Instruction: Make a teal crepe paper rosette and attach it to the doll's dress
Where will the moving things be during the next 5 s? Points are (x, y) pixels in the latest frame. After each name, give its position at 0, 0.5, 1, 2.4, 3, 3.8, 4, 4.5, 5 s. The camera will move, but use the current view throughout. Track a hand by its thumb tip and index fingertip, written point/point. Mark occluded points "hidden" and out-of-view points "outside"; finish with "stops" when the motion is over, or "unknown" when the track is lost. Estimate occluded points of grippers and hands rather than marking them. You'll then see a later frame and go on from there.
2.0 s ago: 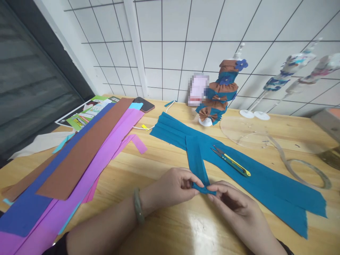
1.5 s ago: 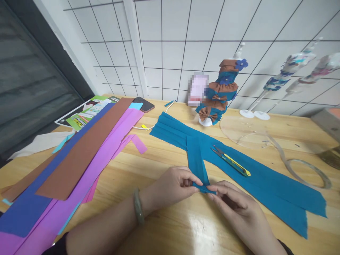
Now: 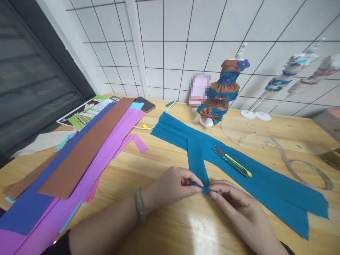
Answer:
left hand: (202, 191)/(204, 188) (200, 188)/(203, 186) (196, 186)/(203, 187) (205, 193)/(205, 192) (202, 192)/(204, 194) (203, 190)/(203, 193) (203, 190)/(204, 192) (201, 180)/(196, 181) (202, 176)/(204, 198)
right hand: (212, 194)/(209, 193) (215, 195)/(211, 190) (217, 193)/(212, 190) (213, 197)/(211, 193) (213, 199)/(211, 194) (214, 196)/(211, 192) (214, 196)/(213, 194) (223, 192)/(222, 187) (232, 222)/(208, 200)

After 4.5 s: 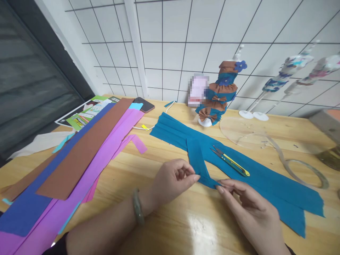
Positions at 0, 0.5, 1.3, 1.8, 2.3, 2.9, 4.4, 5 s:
short teal crepe paper strip: (198, 163) (197, 166) (210, 190) (210, 174) (216, 180) (218, 178) (194, 150) (199, 152)
yellow and green thread snips: (231, 161) (231, 161) (231, 161) (231, 161) (231, 161) (231, 161) (214, 190) (209, 208)
left hand: (199, 180)/(195, 180) (201, 175)/(202, 198) (202, 213)/(199, 211) (192, 191)/(201, 172) (195, 190)/(199, 163) (200, 179)/(192, 186) (185, 155)/(182, 161) (190, 162)/(184, 167)
right hand: (221, 191)/(220, 186) (229, 221)/(206, 199) (220, 183)/(213, 171) unknown

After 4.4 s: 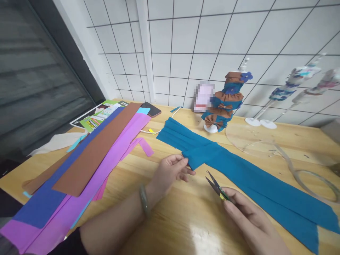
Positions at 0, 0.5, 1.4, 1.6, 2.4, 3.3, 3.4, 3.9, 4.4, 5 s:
short teal crepe paper strip: (201, 155) (206, 157) (213, 169) (213, 169) (213, 169) (217, 172) (217, 172) (220, 172) (233, 170) (218, 176)
yellow and green thread snips: (222, 193) (218, 210) (218, 208) (218, 208) stops
left hand: (192, 160)/(189, 165) (197, 166)/(191, 171) (202, 176)/(194, 179) (201, 176)/(195, 179) (202, 175)/(195, 179) (208, 182)/(199, 185) (207, 182)/(199, 185) (207, 182)/(199, 185) (208, 183)/(199, 186) (210, 187)/(201, 191)
right hand: (225, 201)/(216, 192) (216, 203)/(218, 225) (216, 198)/(212, 218) (216, 199)/(215, 221) (214, 199)/(216, 223) (215, 200)/(218, 225) (216, 200)/(218, 225) (217, 199)/(218, 221) (213, 200)/(218, 226) (214, 200)/(215, 222)

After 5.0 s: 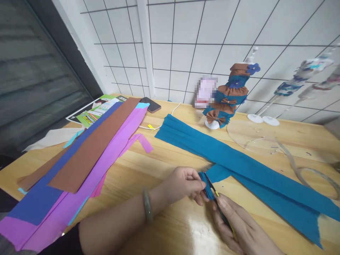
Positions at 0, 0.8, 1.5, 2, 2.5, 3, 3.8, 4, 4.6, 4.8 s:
small pleated teal paper piece: hidden hidden (203, 179) (211, 189) (212, 195) (213, 196) (209, 194) (208, 193) (198, 177) (198, 176)
yellow and green thread snips: (220, 204) (220, 203) (221, 189) (213, 201) stops
thin double-sided tape roll with loose tail: (318, 183) (318, 183) (318, 183) (318, 183) (318, 183) (318, 183) (318, 183) (318, 183) (311, 176) (304, 175)
left hand: (211, 185)/(202, 188) (214, 186)/(204, 191) (208, 179)/(202, 179) (207, 189)/(213, 182) (211, 202)/(215, 193) (209, 199)/(212, 197) (206, 196)/(210, 198) (204, 193)/(208, 196) (196, 178)/(198, 179) (196, 177)/(197, 180)
right hand: (215, 199)/(215, 220) (215, 198)/(220, 229) (217, 196)/(213, 186) (219, 204)/(222, 176) (222, 202)/(223, 179) (220, 204)/(219, 180) (216, 199)/(214, 180) (216, 200)/(214, 182) (300, 172)/(309, 187) unknown

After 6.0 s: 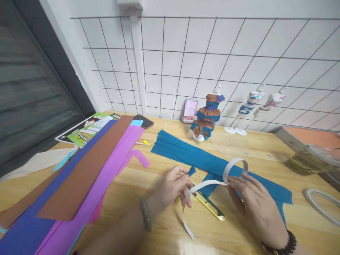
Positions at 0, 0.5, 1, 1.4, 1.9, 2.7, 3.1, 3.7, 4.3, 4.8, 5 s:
small pleated teal paper piece: (190, 172) (190, 170) (190, 170) (196, 176) (197, 176) (197, 175) (198, 177) (194, 174) (194, 179) (194, 183) (196, 184)
thin double-sided tape roll with loose tail: (235, 171) (244, 180) (232, 210) (223, 210) (210, 206) (213, 208) (213, 209) (211, 210) (213, 214) (212, 215) (200, 203)
left hand: (191, 175)/(188, 175) (190, 172)/(187, 173) (189, 171)/(187, 172) (196, 177)/(192, 178) (195, 180)/(192, 179) (195, 179)/(192, 179) (197, 181)/(194, 181) (191, 178)/(190, 177) (198, 190)/(202, 193) (194, 188)/(197, 192) (194, 189)/(198, 194)
right hand: (230, 191)/(227, 187) (233, 196)/(232, 192) (221, 220)/(223, 228) (214, 208)/(217, 210) (201, 201)/(197, 196) (203, 191)/(200, 192) (204, 190)/(202, 192) (201, 192)/(198, 189) (203, 191)/(207, 187) (202, 195)/(199, 192) (200, 199)/(198, 200)

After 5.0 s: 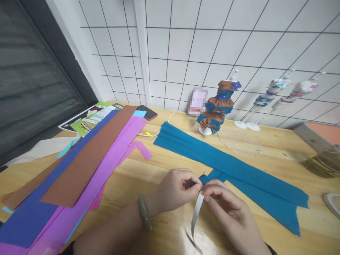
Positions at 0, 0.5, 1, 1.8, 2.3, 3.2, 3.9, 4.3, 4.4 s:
small pleated teal paper piece: (201, 181) (198, 174) (195, 170) (196, 171) (201, 174) (197, 168) (202, 178) stops
thin double-sided tape roll with loose tail: (205, 202) (214, 216) (212, 209) (218, 220) (219, 221) (220, 225) stops
left hand: (199, 186)/(202, 191) (195, 179)/(198, 183) (196, 176)/(196, 179) (197, 177)/(196, 181) (201, 182)/(203, 189) (200, 177)/(202, 182) (199, 183)/(201, 193) stops
right hand: (205, 197)/(203, 198) (206, 199)/(204, 205) (204, 199)/(201, 204) (208, 186)/(208, 185) (206, 187)/(202, 195) (206, 189)/(203, 196) (204, 192)/(196, 190) (204, 193)/(201, 184) (203, 194)/(201, 189)

